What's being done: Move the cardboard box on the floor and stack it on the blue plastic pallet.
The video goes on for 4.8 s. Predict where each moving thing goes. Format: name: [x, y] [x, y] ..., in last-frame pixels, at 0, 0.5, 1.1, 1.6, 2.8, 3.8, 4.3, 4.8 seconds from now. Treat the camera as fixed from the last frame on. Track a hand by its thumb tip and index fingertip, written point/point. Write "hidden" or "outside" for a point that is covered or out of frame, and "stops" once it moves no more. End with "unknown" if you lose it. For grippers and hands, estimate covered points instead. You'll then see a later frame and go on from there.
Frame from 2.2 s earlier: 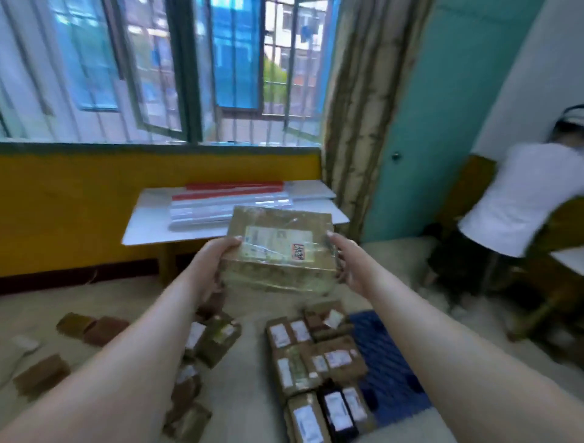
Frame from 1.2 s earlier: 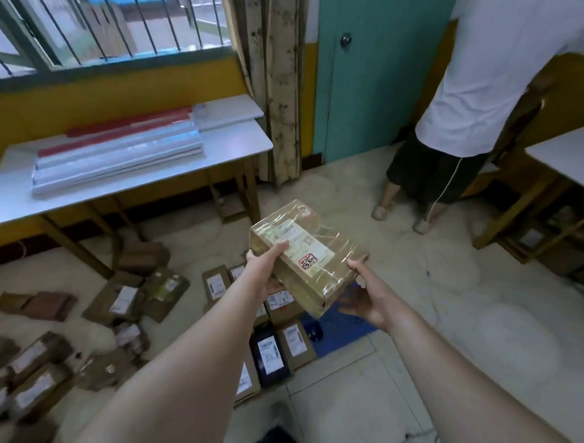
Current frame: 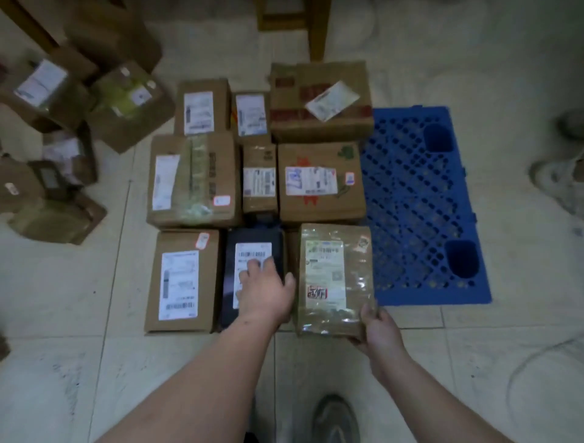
cardboard box wrapped in glossy tape: [335, 279] [321, 273] stops
left hand: [288, 270]/[271, 259] [283, 297]/[270, 265] outside outside outside unknown
right hand: [363, 303]/[358, 300] [350, 294]/[355, 288] outside outside outside unknown

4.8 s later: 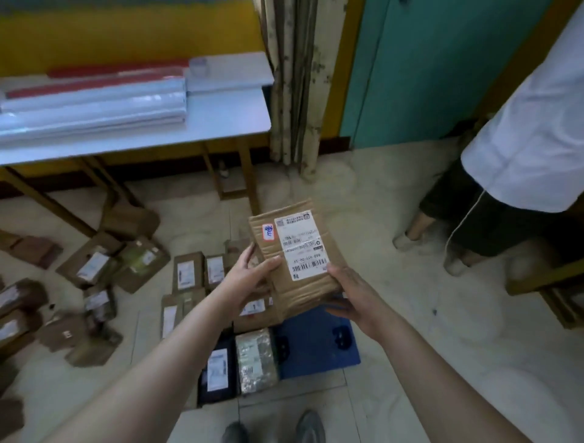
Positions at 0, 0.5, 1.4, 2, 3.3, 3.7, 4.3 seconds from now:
cardboard box with white label and blue-marked sticker: [297, 258] [296, 349] [292, 346] hidden hidden hidden hidden
left hand: [283, 260]/[260, 243] [264, 355]/[256, 339] [263, 368]/[262, 346] [131, 233]/[115, 195] unknown
right hand: [326, 266]/[325, 270] [308, 352]/[314, 351] [298, 355]/[315, 352] [114, 166]/[152, 142] unknown

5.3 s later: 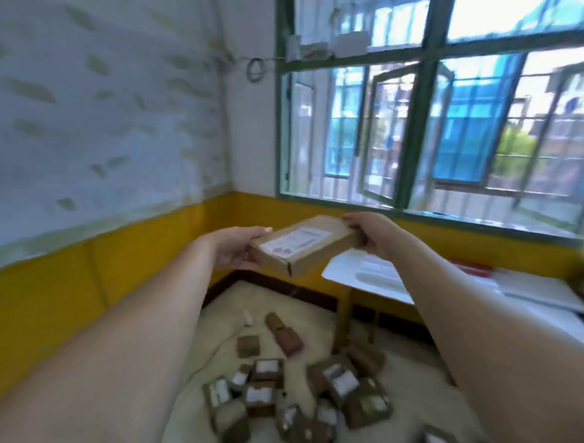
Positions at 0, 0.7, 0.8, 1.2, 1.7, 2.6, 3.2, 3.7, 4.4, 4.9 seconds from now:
flat cardboard box with barcode label: [306, 244] outside outside outside outside outside hidden hidden hidden hidden
left hand: [271, 236]/[274, 244] outside outside outside outside outside outside/[579, 383] outside [348, 350]/[320, 336] [200, 376]/[179, 371]
right hand: [349, 224]/[340, 219] outside outside outside outside outside outside outside [366, 278]/[372, 270] [230, 304]/[239, 295]

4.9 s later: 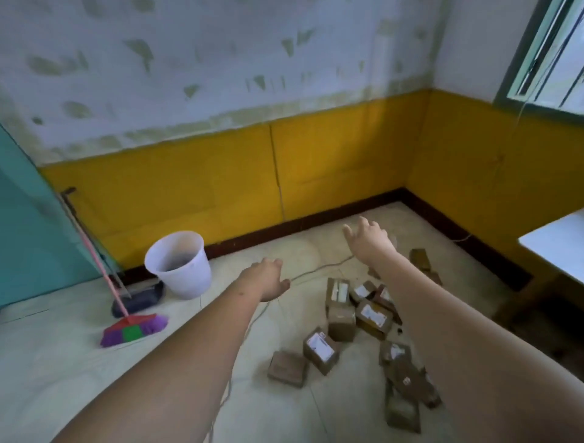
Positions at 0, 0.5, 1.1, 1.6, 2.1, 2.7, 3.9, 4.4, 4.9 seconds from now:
small cardboard box with white label and red-edged sticker: [288, 368] [288, 368] [293, 354] [546, 249] hidden hidden outside outside outside
left hand: [290, 280]/[278, 265] [264, 352]/[258, 347] [283, 325]/[279, 342] [519, 190]/[490, 222] unknown
right hand: [344, 224]/[361, 217] [304, 354]/[308, 353] [314, 332]/[320, 347] outside unknown

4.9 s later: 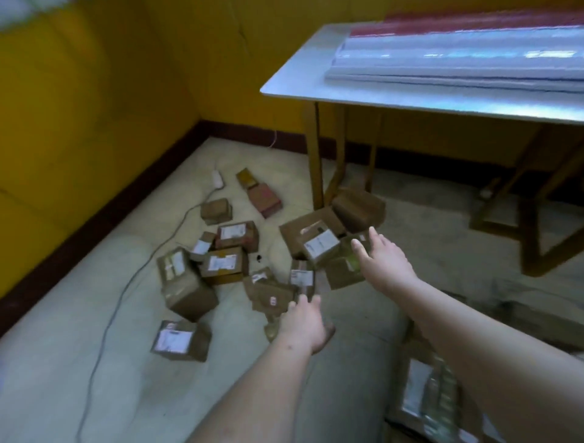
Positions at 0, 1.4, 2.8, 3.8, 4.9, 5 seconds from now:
flat cardboard box with blue-cornered label: [272, 298] [295, 274] outside outside hidden hidden
left hand: [333, 322]/[317, 300] [277, 246]/[273, 257] outside outside [265, 322]/[255, 318] [264, 327]/[252, 323]
right hand: [353, 239]/[370, 226] [310, 248]/[312, 267] outside outside [287, 297]/[292, 291] [282, 305]/[288, 300]

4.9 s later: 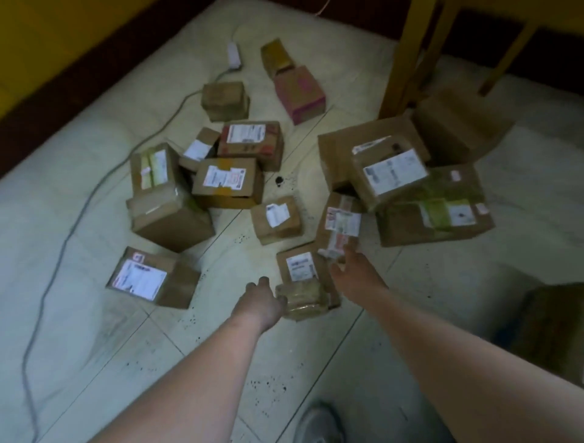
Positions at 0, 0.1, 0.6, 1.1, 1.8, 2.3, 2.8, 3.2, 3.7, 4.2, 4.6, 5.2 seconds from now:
small tape-covered cardboard box: [302, 299] [302, 299] [313, 307] outside outside outside outside hidden hidden hidden hidden hidden
left hand: [284, 292]/[266, 279] [280, 297]/[261, 284] [296, 281]/[300, 296] outside outside outside outside unknown
right hand: [329, 258]/[336, 246] [314, 266]/[323, 257] [318, 270]/[330, 284] outside outside outside outside unknown

